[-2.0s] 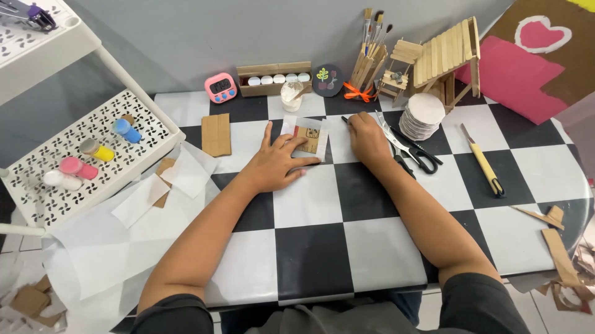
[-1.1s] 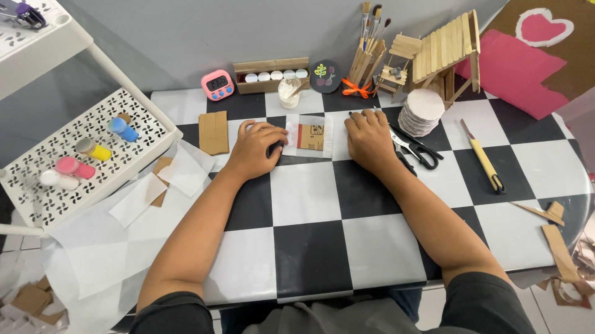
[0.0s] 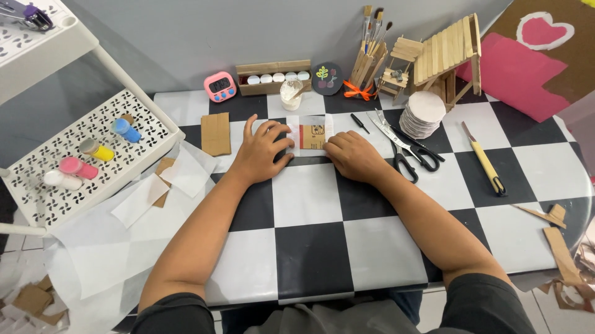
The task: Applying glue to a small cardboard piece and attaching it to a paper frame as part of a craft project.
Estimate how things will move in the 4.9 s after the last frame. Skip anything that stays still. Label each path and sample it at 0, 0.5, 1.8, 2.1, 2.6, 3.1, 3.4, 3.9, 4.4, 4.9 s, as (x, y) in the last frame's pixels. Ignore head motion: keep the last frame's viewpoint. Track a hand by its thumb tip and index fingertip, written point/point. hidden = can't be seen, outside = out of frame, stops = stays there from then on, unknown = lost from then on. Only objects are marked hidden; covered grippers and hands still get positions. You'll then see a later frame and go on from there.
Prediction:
cardboard piece with white paper border: (311, 136) (311, 135) (308, 138) (311, 134) (313, 135) (312, 139) (315, 142) (315, 173) (312, 169) (317, 167)
left hand: (291, 154)/(291, 147) (283, 147)/(289, 148) (278, 147)/(291, 147) (281, 148)/(294, 141) (291, 149)/(292, 146) (292, 159)/(292, 155) (300, 164)/(300, 159) (305, 144)/(306, 136) (300, 145)/(301, 142) (302, 149)/(302, 148)
right hand: (327, 153)/(330, 152) (326, 154)/(329, 151) (338, 146)/(333, 139) (339, 140)/(335, 138) (338, 144)/(335, 138) (335, 151)/(334, 148) (336, 136)/(334, 137) (325, 155)/(321, 124) (318, 149)/(319, 150) (323, 140)/(325, 147)

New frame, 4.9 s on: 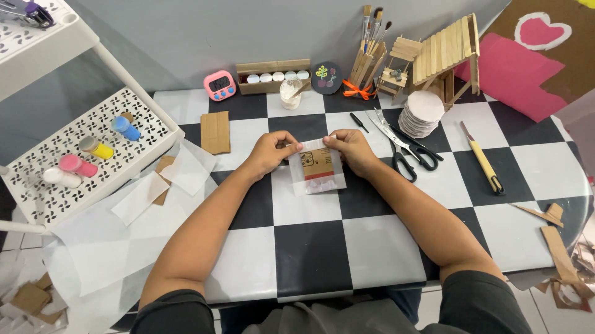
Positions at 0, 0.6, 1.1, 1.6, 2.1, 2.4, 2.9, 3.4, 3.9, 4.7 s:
cardboard piece with white paper border: (317, 166) (317, 164) (316, 164) (314, 149) (310, 144) (304, 132) (311, 129) (311, 131) (307, 130) (306, 131)
left hand: (302, 148)/(302, 147) (301, 144)/(301, 146) (299, 143)/(300, 145) (289, 136)/(293, 143) (290, 135)/(291, 135) (280, 128)/(273, 123) (287, 132)/(287, 126) (286, 130)/(286, 127) (285, 142)/(288, 139) (288, 143)/(289, 141)
right hand: (323, 139)/(325, 146) (323, 134)/(323, 144) (326, 134)/(324, 142) (322, 137)/(323, 143) (339, 121)/(326, 120) (336, 135)/(334, 120) (333, 131)/(335, 126) (336, 129)/(338, 126) (333, 138)/(333, 136) (326, 142)/(327, 137)

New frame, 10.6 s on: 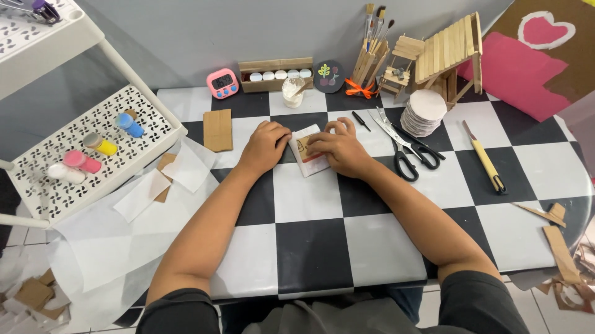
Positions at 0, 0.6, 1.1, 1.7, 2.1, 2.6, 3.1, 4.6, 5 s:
cardboard piece with white paper border: (311, 149) (310, 156) (310, 155) (309, 155) (309, 156) (309, 156) (318, 140) stops
left hand: (289, 135)/(290, 134) (292, 142)/(294, 134) (293, 141)/(294, 133) (291, 141)/(292, 135) (292, 140)/(296, 133) (294, 137)/(294, 135) (290, 140)/(296, 137) (304, 140)/(299, 132) (304, 141)/(299, 132)
right hand: (321, 147)/(310, 153) (318, 154)/(311, 154) (318, 157)/(312, 157) (318, 156)/(312, 158) (318, 156)/(311, 157) (317, 155)/(309, 154) (337, 141)/(324, 143) (323, 154)/(328, 153) (321, 152)/(324, 151)

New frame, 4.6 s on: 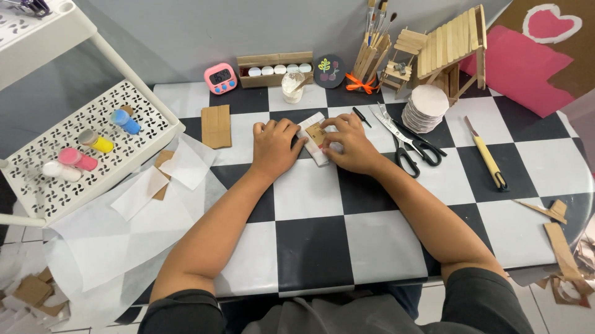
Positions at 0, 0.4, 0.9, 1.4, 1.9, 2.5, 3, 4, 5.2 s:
cardboard piece with white paper border: (319, 137) (319, 137) (319, 136) (318, 135) (319, 135) (312, 138) (304, 143) (304, 146) (300, 145)
left hand: (304, 138)/(299, 129) (304, 139)/(299, 130) (317, 154)/(298, 132) (323, 155)/(298, 131) (321, 153)/(298, 130) (310, 155)/(300, 138) (314, 157)/(295, 148) (306, 161)/(308, 137) (284, 122)/(276, 97)
right hand: (324, 152)/(328, 150) (321, 149)/(324, 148) (321, 149)/(321, 141) (320, 145)/(321, 144) (320, 151)/(321, 145) (331, 139)/(332, 132) (330, 147)/(331, 147) (331, 162)/(318, 164) (301, 78)/(297, 76)

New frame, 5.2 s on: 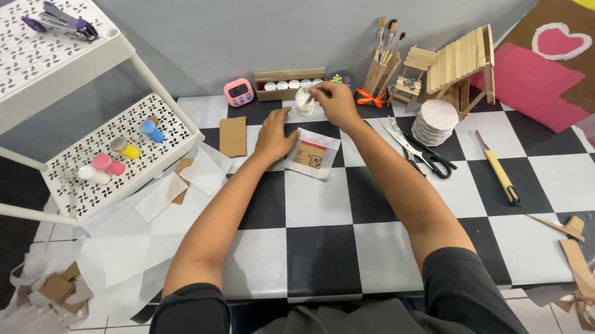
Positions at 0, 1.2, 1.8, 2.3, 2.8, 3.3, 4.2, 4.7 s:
wooden glue applicator stick: (311, 96) (349, 126) (344, 160) (338, 167) (338, 166) (337, 168) (350, 160) (350, 159)
left hand: (297, 132)/(290, 108) (314, 159)/(319, 151) (316, 178)/(317, 173) (314, 180)/(315, 174) (315, 178)/(316, 170) (315, 177)/(316, 171) (315, 177)/(319, 174) (315, 177)/(317, 178)
right hand: (314, 91)/(310, 89) (361, 133)/(360, 129) (361, 162)/(359, 159) (354, 167)/(353, 166) (354, 166)/(352, 166) (352, 168)/(349, 169) (365, 161)/(364, 158) (366, 161)/(365, 158)

